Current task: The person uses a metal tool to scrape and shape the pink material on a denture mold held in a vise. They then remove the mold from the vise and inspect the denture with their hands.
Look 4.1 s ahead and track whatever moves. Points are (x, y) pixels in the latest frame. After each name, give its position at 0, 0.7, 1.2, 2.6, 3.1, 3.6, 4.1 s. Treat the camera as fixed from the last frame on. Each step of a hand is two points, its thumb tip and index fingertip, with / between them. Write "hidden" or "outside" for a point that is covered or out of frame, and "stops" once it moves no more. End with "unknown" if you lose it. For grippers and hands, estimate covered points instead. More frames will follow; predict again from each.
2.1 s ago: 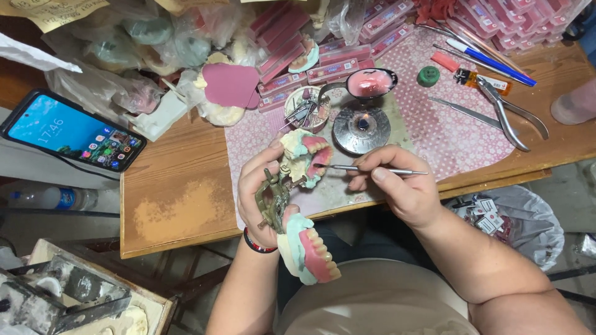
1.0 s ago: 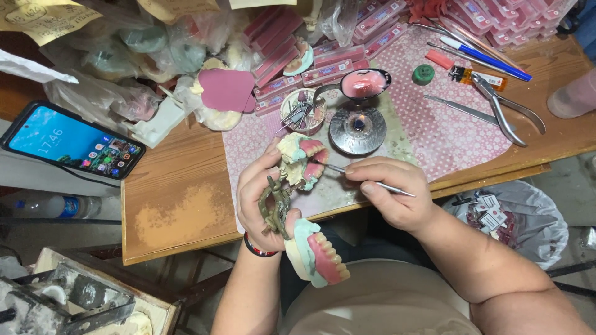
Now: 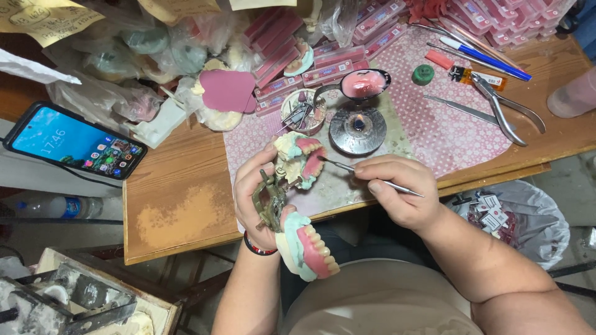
metal wax carving tool: (371, 177) (367, 172) (375, 172) (363, 185) (362, 193) (362, 184) (362, 185)
right hand: (372, 180)/(359, 175) (368, 177)/(356, 171) (375, 177)/(363, 173) (360, 189)/(344, 182) (364, 199)/(347, 193) (352, 183)/(337, 185) (350, 184)/(336, 186)

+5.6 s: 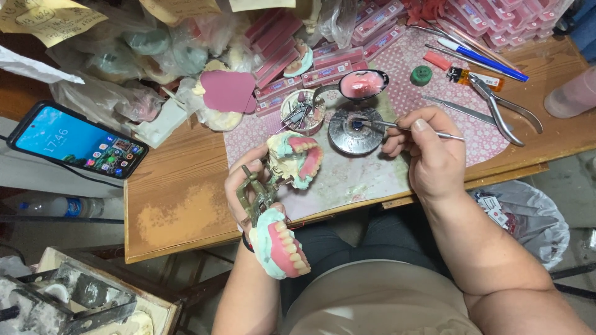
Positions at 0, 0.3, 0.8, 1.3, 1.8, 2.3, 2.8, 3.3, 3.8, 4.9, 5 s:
metal wax carving tool: (410, 130) (425, 125) (420, 111) (430, 127) (406, 140) (354, 189) (351, 192) (353, 192) (352, 185) (346, 197) (346, 197)
upper denture mold on metal articulator arm: (277, 242) (273, 240) (270, 235) (265, 230) (225, 214) (231, 213) (234, 211) (228, 212) (232, 212) stops
lower denture mold on metal articulator frame: (290, 162) (289, 161) (287, 161) (287, 160) (277, 160) stops
left hand: (283, 205)/(256, 166) (283, 198)/(254, 165) (281, 198)/(256, 160) (274, 177)/(255, 156) (251, 184)/(240, 150) (257, 186)/(256, 153) (252, 187)/(236, 152) (256, 186)/(249, 152) (253, 188)/(243, 151) (252, 188)/(233, 151) (253, 188)/(233, 151)
right hand: (416, 122)/(404, 123) (428, 117)/(415, 116) (420, 112)/(415, 108) (426, 126)/(422, 121) (402, 136)/(391, 133) (353, 197)/(336, 186) (350, 199)/(335, 190) (351, 199)/(336, 191) (350, 190)/(333, 182) (346, 207)/(330, 195) (344, 207)/(329, 195)

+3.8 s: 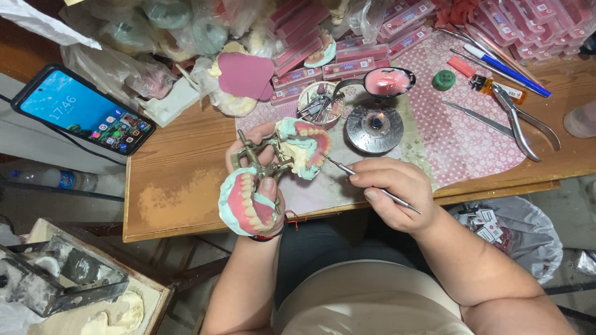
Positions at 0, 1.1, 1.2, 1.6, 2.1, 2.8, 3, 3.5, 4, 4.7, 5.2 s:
metal wax carving tool: (372, 184) (366, 195) (366, 195) (363, 197) (367, 199) (368, 200) (362, 198) (385, 177) (384, 179) (442, 137) (463, 123)
upper denture mold on metal articulator arm: (249, 200) (250, 203) (251, 202) (251, 202) (247, 200) (247, 202) (251, 203) (260, 210) (261, 210) (256, 206) (250, 203)
left hand: (273, 177)/(265, 138) (272, 177)/(254, 137) (273, 178)/(254, 137) (273, 178)/(252, 138) (275, 177)/(259, 137) (274, 177)/(261, 137) (276, 176)/(258, 139) (281, 180)/(255, 139) (287, 178)/(262, 137) (278, 177)/(255, 139) (272, 176)/(254, 144)
right hand: (370, 189)/(353, 179) (365, 206)/(348, 193) (363, 205)/(347, 192) (360, 207)/(344, 196) (362, 207)/(346, 196) (366, 208)/(348, 197) (358, 209)/(342, 194) (385, 183)/(368, 174) (381, 181)/(367, 176) (434, 138)/(422, 128) (445, 149)/(453, 110)

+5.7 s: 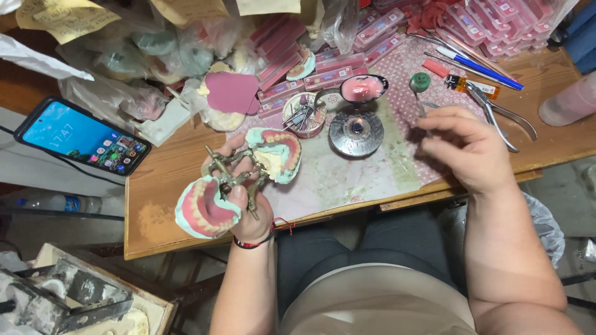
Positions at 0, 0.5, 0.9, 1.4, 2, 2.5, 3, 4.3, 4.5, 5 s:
metal wax carving tool: (424, 114) (411, 134) stops
upper denture mold on metal articulator arm: (209, 206) (209, 204) (154, 232) outside outside outside (209, 181) (239, 160) (246, 172) (267, 208)
lower denture mold on metal articulator frame: (270, 158) (270, 157) (234, 167) (129, 266) (80, 320) (123, 295) (252, 211) (277, 210) (285, 206) (300, 210)
left hand: (240, 185)/(223, 151) (244, 183)/(225, 147) (191, 197)/(186, 165) outside/(47, 294) outside outside/(56, 308) (235, 187)/(235, 172) (261, 163)/(257, 155) (267, 172)/(267, 153) (274, 190)/(278, 171)
right hand: (422, 143)/(422, 123) (413, 134)/(409, 131) (319, 230)/(319, 181) (211, 238)/(233, 167) (176, 234)/(199, 170) (184, 294)/(181, 276) (279, 229)/(248, 176) (299, 157)/(284, 160) (305, 153)/(286, 165) (306, 152)/(295, 175)

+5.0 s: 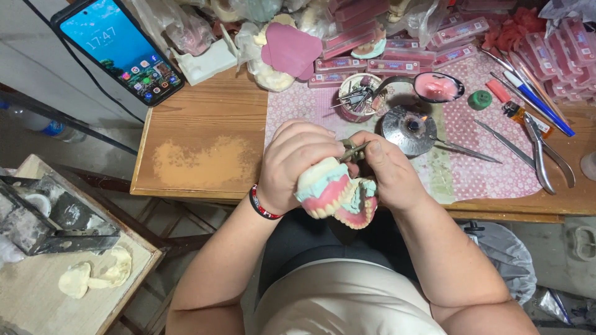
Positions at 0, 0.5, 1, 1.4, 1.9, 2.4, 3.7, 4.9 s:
upper denture mold on metal articulator arm: (324, 184) (237, 134) (173, 138) (177, 138) (179, 139) stops
lower denture mold on metal articulator frame: (357, 195) (347, 189) (296, 140) (292, 141) (293, 141) (295, 142) (293, 143) (299, 155)
left hand: (339, 168)/(344, 149) (272, 123)/(278, 118) (187, 146)/(149, 119) (191, 145)/(156, 124) (197, 149)/(152, 134) (261, 161)/(228, 131) (304, 175)/(265, 117) (307, 182)/(282, 137)
right hand: (367, 138)/(341, 158) (374, 143)/(349, 152) (337, 122)/(330, 121) (334, 122)/(329, 121) (339, 157)/(355, 117) (343, 170)/(339, 161) (318, 178)/(316, 155) (320, 179)/(324, 168)

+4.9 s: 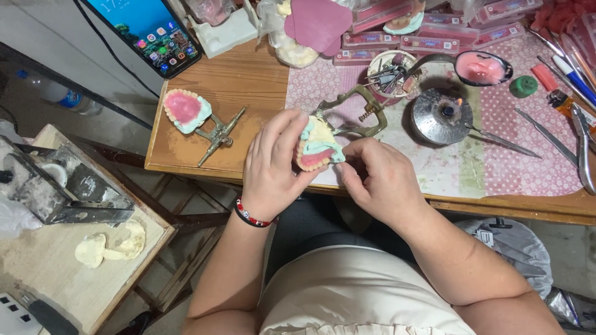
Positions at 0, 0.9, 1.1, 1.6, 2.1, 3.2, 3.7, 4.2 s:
lower denture mold on metal articulator frame: (320, 136) (320, 136) (319, 136) (317, 133) (318, 132) (317, 130) (315, 128) (318, 123)
left hand: (325, 165)/(304, 115) (325, 162)/(304, 119) (324, 162)/(303, 119) (322, 164)/(304, 117) (324, 164)/(306, 112) (323, 164)/(303, 109) (322, 159)/(293, 104) (326, 153)/(285, 97)
right hand: (340, 163)/(346, 151) (340, 161)/(346, 151) (342, 163)/(347, 150) (340, 165)/(336, 153) (340, 162)/(334, 149) (338, 160)/(334, 153) (362, 162)/(377, 159) (588, 212)/outside

